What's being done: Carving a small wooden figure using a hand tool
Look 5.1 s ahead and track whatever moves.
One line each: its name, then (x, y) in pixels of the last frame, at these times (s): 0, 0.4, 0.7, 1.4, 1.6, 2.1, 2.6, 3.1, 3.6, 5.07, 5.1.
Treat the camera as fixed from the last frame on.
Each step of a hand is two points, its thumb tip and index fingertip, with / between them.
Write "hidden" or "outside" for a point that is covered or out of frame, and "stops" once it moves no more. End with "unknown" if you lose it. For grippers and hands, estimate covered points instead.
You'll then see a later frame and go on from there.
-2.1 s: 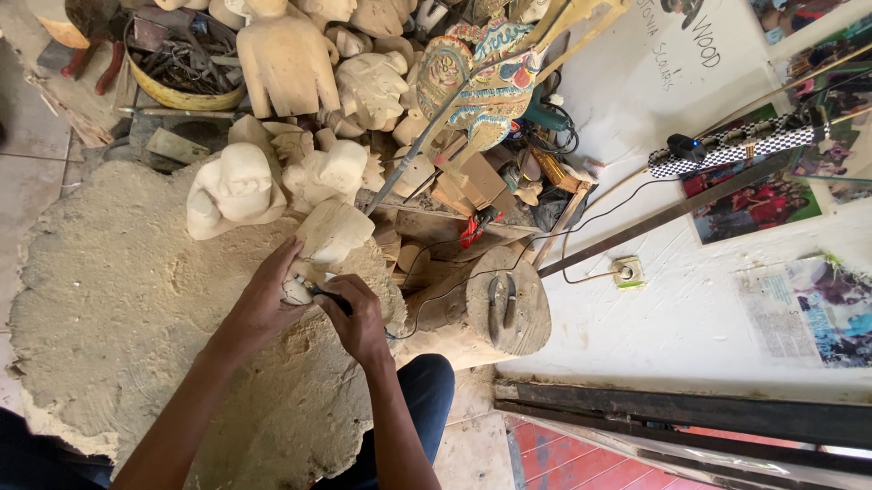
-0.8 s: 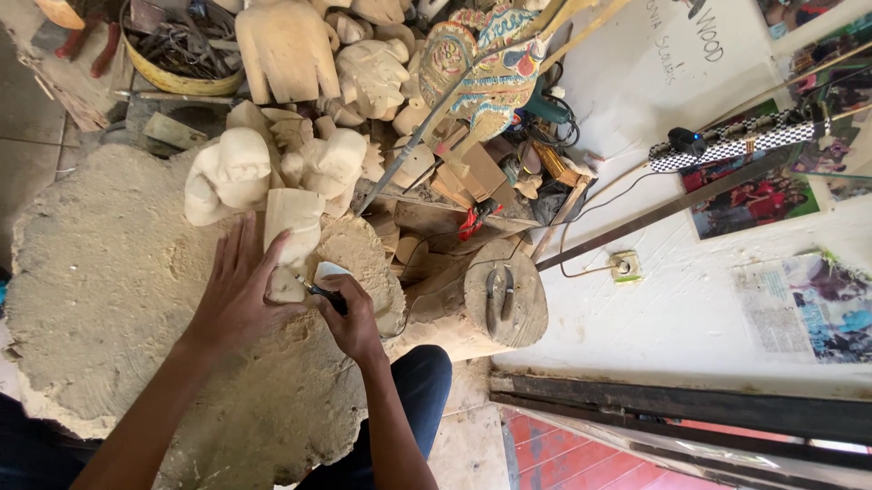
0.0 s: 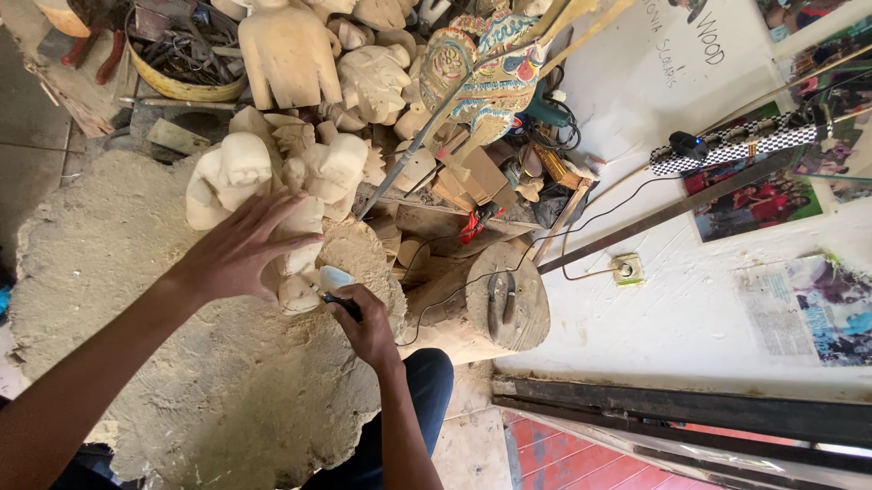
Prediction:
small pale wooden figure: (300, 252) (298, 256) (305, 258) (294, 265) (265, 263) (260, 254) stops
black-handled carving knife: (339, 302) (350, 301) (360, 297) (384, 294) (365, 288) (351, 277) (343, 279) stops
left hand: (267, 311)/(319, 238) (282, 270)/(301, 239) (290, 256)/(311, 248) (314, 288)/(331, 264) (290, 267)/(302, 253) (296, 248)/(298, 246) (292, 260)/(305, 240) (297, 263)/(308, 252) (287, 262)/(302, 249) (289, 272)/(309, 246) (289, 272)/(310, 247)
right hand: (330, 305)/(335, 296) (341, 302)/(345, 295) (352, 299)/(356, 291) (372, 293)/(378, 286) (356, 285)/(361, 277) (343, 275)/(346, 269) (335, 277)/(339, 273) stops

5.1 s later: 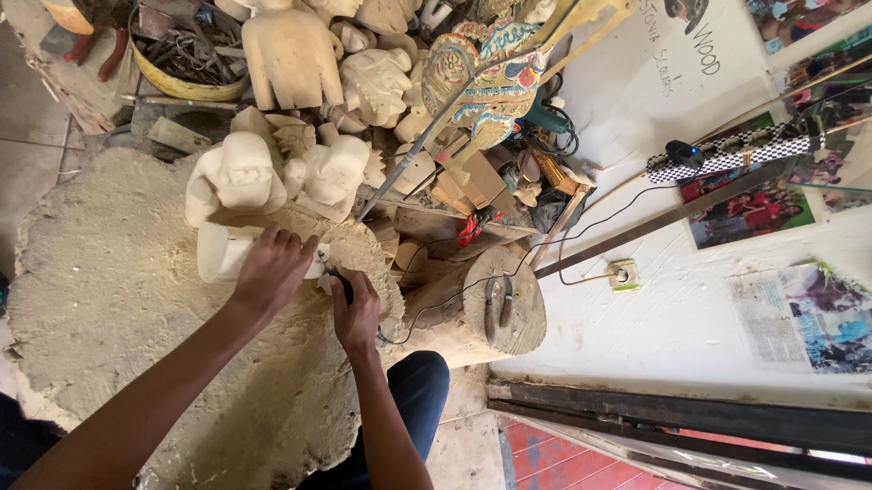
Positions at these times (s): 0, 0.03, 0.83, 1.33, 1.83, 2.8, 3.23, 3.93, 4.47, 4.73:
left hand: (287, 271)/(308, 246) (287, 271)/(309, 247) (285, 264)/(307, 247) (286, 265)/(308, 247) (286, 271)/(307, 246) (286, 269)/(307, 246) (279, 270)/(302, 251) (284, 275)/(289, 259) stops

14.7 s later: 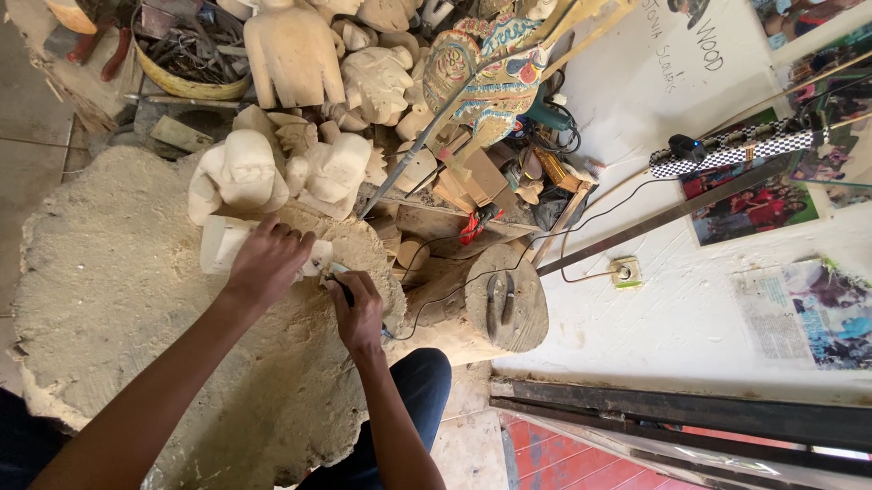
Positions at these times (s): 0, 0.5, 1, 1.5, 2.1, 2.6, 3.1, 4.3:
left hand: (286, 258)/(295, 258) (285, 261)/(295, 257) (284, 261)/(295, 256) (285, 260)/(296, 256) (286, 257)/(295, 253) (293, 273)/(302, 244) (271, 267)/(280, 238) (261, 295)/(280, 237)

